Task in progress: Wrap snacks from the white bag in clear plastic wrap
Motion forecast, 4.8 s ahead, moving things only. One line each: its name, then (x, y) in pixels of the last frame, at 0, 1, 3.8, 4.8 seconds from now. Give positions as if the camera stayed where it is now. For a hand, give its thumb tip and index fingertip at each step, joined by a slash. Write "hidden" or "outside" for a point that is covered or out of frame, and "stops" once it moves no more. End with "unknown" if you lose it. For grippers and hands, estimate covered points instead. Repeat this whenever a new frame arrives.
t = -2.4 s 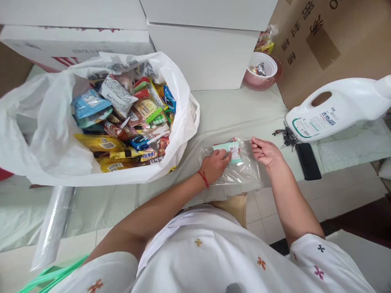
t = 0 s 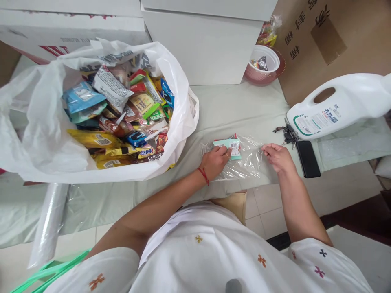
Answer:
sheet of clear plastic wrap: (241, 161) (228, 155) (215, 150) (230, 152)
left hand: (228, 156)/(230, 151) (222, 152)/(223, 156) unknown
right hand: (260, 146)/(264, 150) (232, 140)/(228, 142) (228, 142)/(228, 146) (231, 138)/(228, 139)

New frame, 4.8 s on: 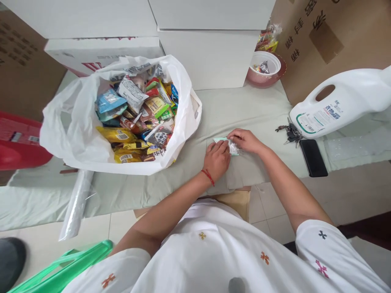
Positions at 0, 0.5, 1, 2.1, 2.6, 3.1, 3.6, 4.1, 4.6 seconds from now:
small stack of snack packets with a mint-green one: (227, 146) (226, 145) (228, 145) (230, 139) (229, 165) (280, 55) (266, 65) stops
sheet of clear plastic wrap: (230, 147) (237, 145) (237, 146) (232, 139) (230, 165) (280, 55) (266, 65) stops
roll of plastic wrap: (76, 203) (76, 203) (76, 203) (76, 203) (76, 203) (76, 203) (77, 198) (70, 226) (104, 195)
left hand: (230, 154)/(232, 149) (229, 154)/(231, 146) (231, 152)/(235, 146) (229, 147)/(231, 138) (221, 154)/(224, 163) (171, 186)/(180, 191) (78, 186)/(73, 194) (95, 226)/(86, 229) (108, 216)/(123, 192)
right hand: (233, 135)/(230, 137) (243, 140)/(246, 138) (241, 133)/(243, 137) (250, 156)/(251, 151) (229, 172)/(231, 166) (285, 49)/(280, 65) (235, 154)/(237, 155) (117, 227)/(124, 204) (120, 167)/(130, 177)

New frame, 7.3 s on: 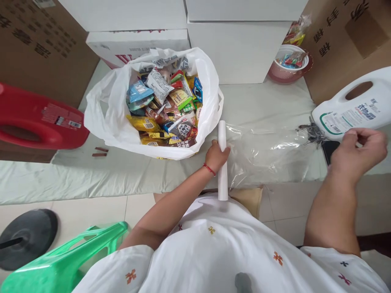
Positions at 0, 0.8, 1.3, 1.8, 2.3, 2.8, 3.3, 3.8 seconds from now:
roll of plastic wrap: (222, 160) (204, 184) (122, 212) (112, 177) (113, 180) stops
sheet of clear plastic wrap: (269, 153) (263, 160) (272, 154) (270, 157) (261, 161) (251, 154) (251, 155) (264, 156)
left hand: (230, 147)/(222, 145) (205, 158)/(203, 165) (135, 187)/(130, 195) (115, 158)/(105, 155) (233, 148)/(238, 144) (236, 151)/(230, 136) (225, 146)/(220, 133) (240, 154)/(245, 148)

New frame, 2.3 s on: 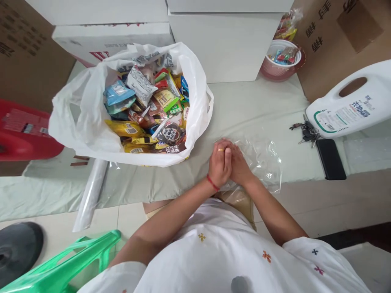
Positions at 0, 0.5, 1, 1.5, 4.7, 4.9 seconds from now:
sheet of clear plastic wrap: (255, 164) (246, 157) (246, 158) (258, 159) (263, 141) (258, 136)
left hand: (225, 152)/(231, 147) (230, 154)/(223, 138) (218, 149)/(212, 136) (234, 157)/(239, 150) (233, 107)/(234, 109) (244, 107)/(240, 113)
right hand: (222, 158)/(220, 143) (268, 155)/(270, 146) (264, 135)/(265, 126) (237, 180)/(230, 170) (240, 169)/(235, 157) (233, 164)/(230, 156)

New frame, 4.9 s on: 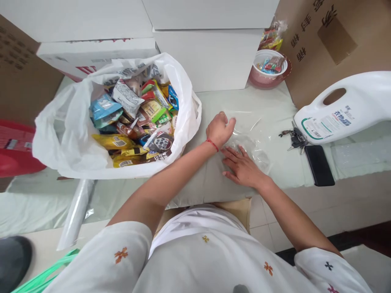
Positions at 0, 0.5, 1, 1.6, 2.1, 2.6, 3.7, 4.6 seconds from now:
sheet of clear plastic wrap: (247, 145) (246, 138) (244, 135) (244, 134) (241, 139) (235, 141) (229, 142) (230, 144)
left hand: (233, 116)/(229, 122) (219, 112)/(219, 117) (218, 112)/(218, 116) (217, 109)/(218, 114) (212, 108)/(211, 109) (221, 136)/(222, 132) (216, 147)/(212, 133) (216, 146)/(213, 133)
right hand: (223, 173)/(221, 164) (223, 167)/(224, 162) (224, 166)/(226, 163) (227, 172)/(230, 169) (221, 186)/(224, 181) (215, 199)/(216, 189) (215, 179)/(210, 179) (207, 173)/(206, 174)

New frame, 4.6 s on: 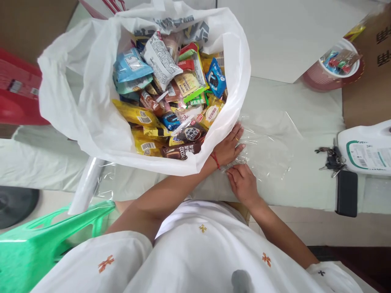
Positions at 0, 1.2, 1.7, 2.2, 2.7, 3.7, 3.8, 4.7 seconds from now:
sheet of clear plastic wrap: (261, 148) (260, 148) (259, 150) (258, 152) (254, 151) (253, 156) stops
left hand: (244, 145)/(242, 129) (242, 144)/(242, 128) (242, 144)/(243, 129) (243, 147)/(242, 131) (242, 156)/(237, 135) (243, 156)/(234, 133) (243, 156)/(234, 133) (243, 155)/(237, 135)
right hand: (229, 172)/(226, 172) (222, 193)/(219, 195) (231, 211)/(220, 203) (245, 188)/(238, 174) (271, 141)/(266, 135) (299, 49)/(290, 51) (220, 71)/(218, 65) (179, 117)/(185, 118)

